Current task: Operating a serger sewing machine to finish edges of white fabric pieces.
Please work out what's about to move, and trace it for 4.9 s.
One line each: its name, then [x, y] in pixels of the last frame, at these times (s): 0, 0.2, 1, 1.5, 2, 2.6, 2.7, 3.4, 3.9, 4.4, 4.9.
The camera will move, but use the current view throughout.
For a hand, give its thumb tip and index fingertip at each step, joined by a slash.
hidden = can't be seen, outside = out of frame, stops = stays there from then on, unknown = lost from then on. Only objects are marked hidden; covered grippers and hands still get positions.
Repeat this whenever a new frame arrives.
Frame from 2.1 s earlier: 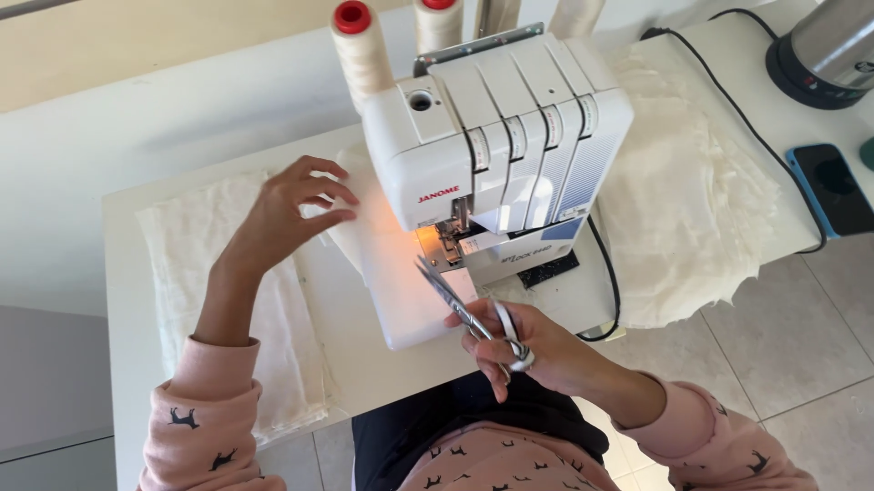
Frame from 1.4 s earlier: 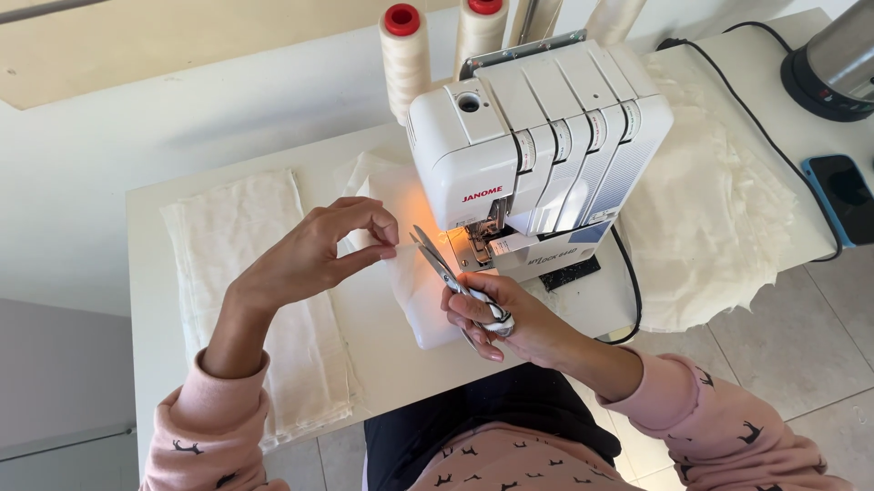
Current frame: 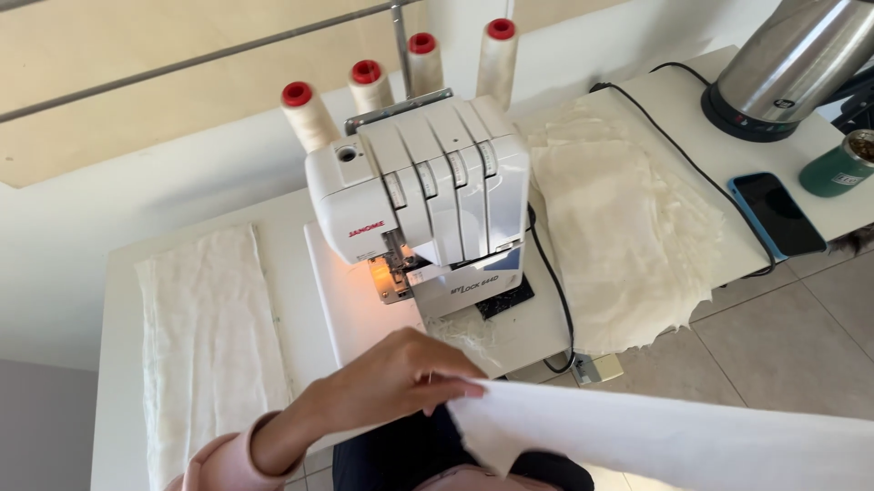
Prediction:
metal scissors: hidden hidden [796, 288] [655, 213] [596, 213] [591, 220] [590, 221] [590, 224] [585, 220] [589, 198] [589, 198]
white fabric piece: [655, 434] [713, 384] [671, 228] [572, 196] stops
left hand: [473, 398]/[488, 389] [508, 315]/[520, 320] [753, 117]/[710, 60] [474, 378]/[487, 359] [329, 251]/[320, 249] [331, 248]/[323, 247] [330, 251]/[323, 251] [322, 240]/[321, 244] [298, 285]/[289, 241] [299, 417]/[276, 383] [274, 417]/[283, 398]

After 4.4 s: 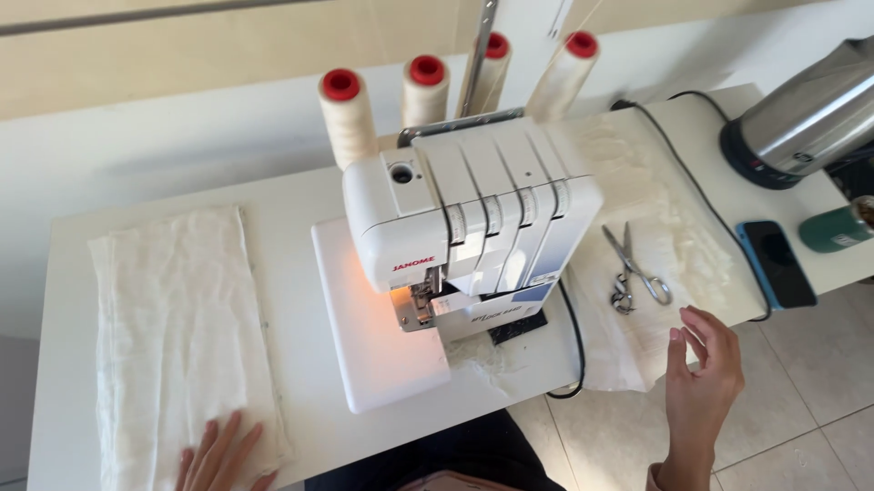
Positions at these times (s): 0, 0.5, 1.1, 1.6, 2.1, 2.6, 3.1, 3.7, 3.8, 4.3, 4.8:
white fabric piece: [184, 348] [184, 348] [180, 352] [185, 351] [174, 354] [363, 450] [414, 394] [387, 379] [396, 381] [390, 370] [405, 369]
left hand: [282, 470]/[259, 429] [249, 465]/[260, 441] [229, 464]/[221, 452] [249, 475]/[236, 462] [164, 414]/[149, 412] [344, 411]/[343, 406] [425, 329]/[413, 334] [342, 313]/[352, 298] [389, 341]/[393, 335] [342, 353]/[344, 309] [425, 395]/[419, 340]
right hand: [672, 336]/[684, 316] [704, 361]/[715, 345] [542, 395]/[539, 395] [445, 425]/[436, 423] [412, 442]/[398, 433] [408, 489]/[415, 461] [447, 403]/[462, 386] [429, 374]/[415, 341] [430, 375]/[415, 342] [428, 377]/[423, 340] [431, 379]/[430, 341]

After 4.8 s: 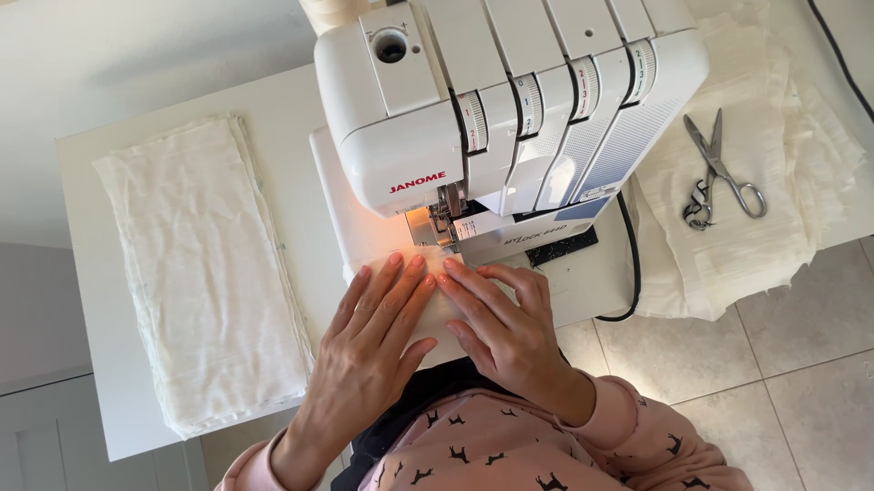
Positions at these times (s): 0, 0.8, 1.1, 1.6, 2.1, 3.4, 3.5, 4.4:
white fabric piece: [417, 307] [400, 311] [395, 308] [397, 303] [398, 304] [435, 308] stops
left hand: [437, 339]/[427, 279] [270, 75]/[394, 102] [272, 89]/[382, 97] [274, 72]/[378, 72] [293, 119]/[383, 104] [442, 317]/[434, 264] [442, 316]/[434, 264] [427, 294]/[422, 243]
right hand: [445, 319]/[441, 279] [434, 320]/[440, 272] [443, 315]/[447, 267] [430, 312]/[439, 261] [431, 312]/[438, 261] [472, 366]/[475, 383] [472, 366]/[485, 389] [470, 374]/[489, 393]

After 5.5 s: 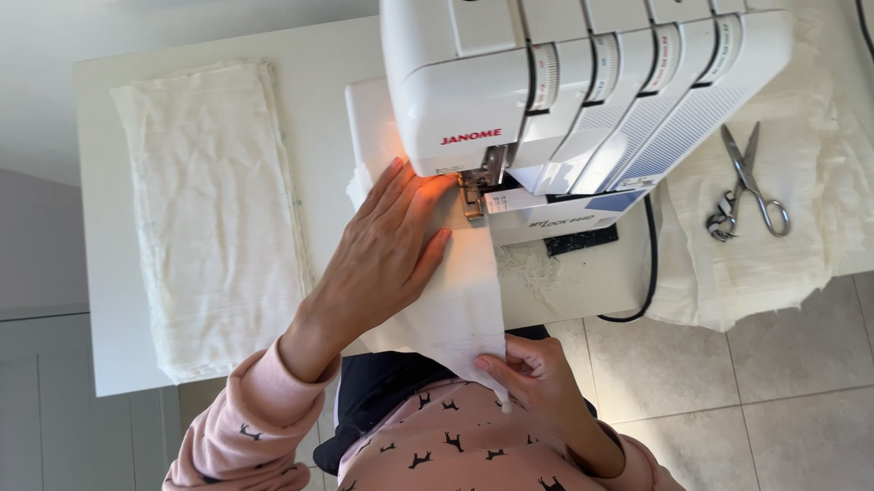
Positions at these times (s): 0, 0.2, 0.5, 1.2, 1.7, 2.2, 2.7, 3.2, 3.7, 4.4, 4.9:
white fabric piece: [444, 286] [441, 287] [443, 281] [438, 272] [435, 268] [431, 262] [428, 257] [422, 251] [421, 245] [426, 239] [423, 235]
left hand: [445, 232]/[447, 179] [443, 228]/[442, 179] [441, 219]/[440, 174] [437, 188]/[441, 159] [435, 168]/[426, 139] [428, 153]/[432, 110] [425, 141]/[425, 91] [416, 130]/[421, 70] [413, 109]/[415, 80] [437, 168]/[430, 150] [425, 155]/[436, 130]
right hand: [479, 365]/[484, 373] [481, 366]/[481, 370] [482, 368]/[479, 369] [482, 373]/[474, 357] [481, 373]/[473, 358] [481, 374]/[472, 350] [484, 375]/[477, 363] stops

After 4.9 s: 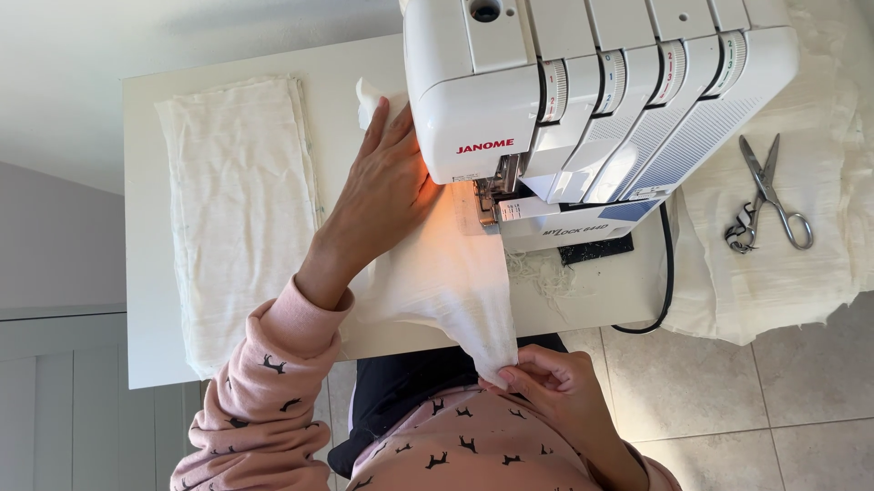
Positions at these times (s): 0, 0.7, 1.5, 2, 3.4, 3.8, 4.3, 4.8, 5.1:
white fabric piece: [437, 245] [434, 238] [445, 245] [444, 242] [434, 225] [441, 235] [441, 238] [446, 228] [439, 222]
left hand: [440, 169]/[451, 145] [442, 150]/[453, 97] [461, 188]/[442, 189] [451, 174]/[454, 160] [433, 144]/[444, 102] [454, 202]/[449, 174] [460, 200]/[455, 180] [455, 193]/[450, 178] [451, 185]/[457, 156]
right hand: [500, 381]/[494, 371] [504, 364]/[497, 358] [504, 341]/[497, 336] [503, 329]/[498, 325] [495, 311]/[505, 331] [493, 314]/[490, 279] [502, 318]/[493, 291] [496, 314]/[492, 281] [493, 306]/[491, 274]

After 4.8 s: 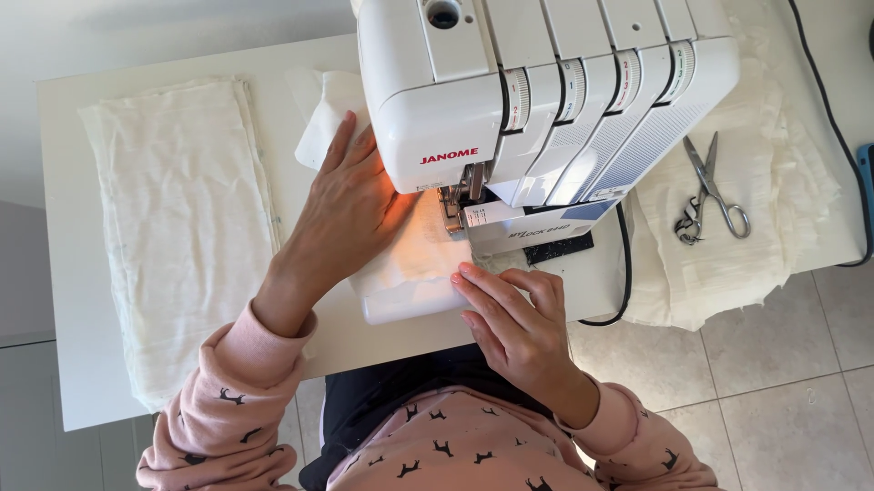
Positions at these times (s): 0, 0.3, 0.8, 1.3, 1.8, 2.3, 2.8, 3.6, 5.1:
metal scissors: [707, 187] [707, 187] [707, 187] [707, 187] [707, 187] [710, 195] [724, 188] [751, 254] [436, 299]
white fabric piece: [407, 225] [399, 219] [387, 208] [390, 200] [378, 193] [365, 178] [349, 166] [345, 127] [279, 153]
left hand: [414, 188]/[409, 173] [410, 181]/[415, 151] [396, 169]/[404, 126] [394, 149]/[410, 105] [383, 141]/[405, 94] [369, 105]/[354, 115] [382, 82]/[369, 86] [326, 37]/[327, 36] [250, 54]/[231, 54]
right hand: [461, 310]/[456, 277] [458, 301]/[454, 270] [455, 289]/[446, 256] [458, 277]/[446, 241] [511, 267]/[514, 228] [698, 208]/[723, 199] [720, 199]/[736, 195] [720, 283]/[736, 254] [420, 315]/[433, 329]

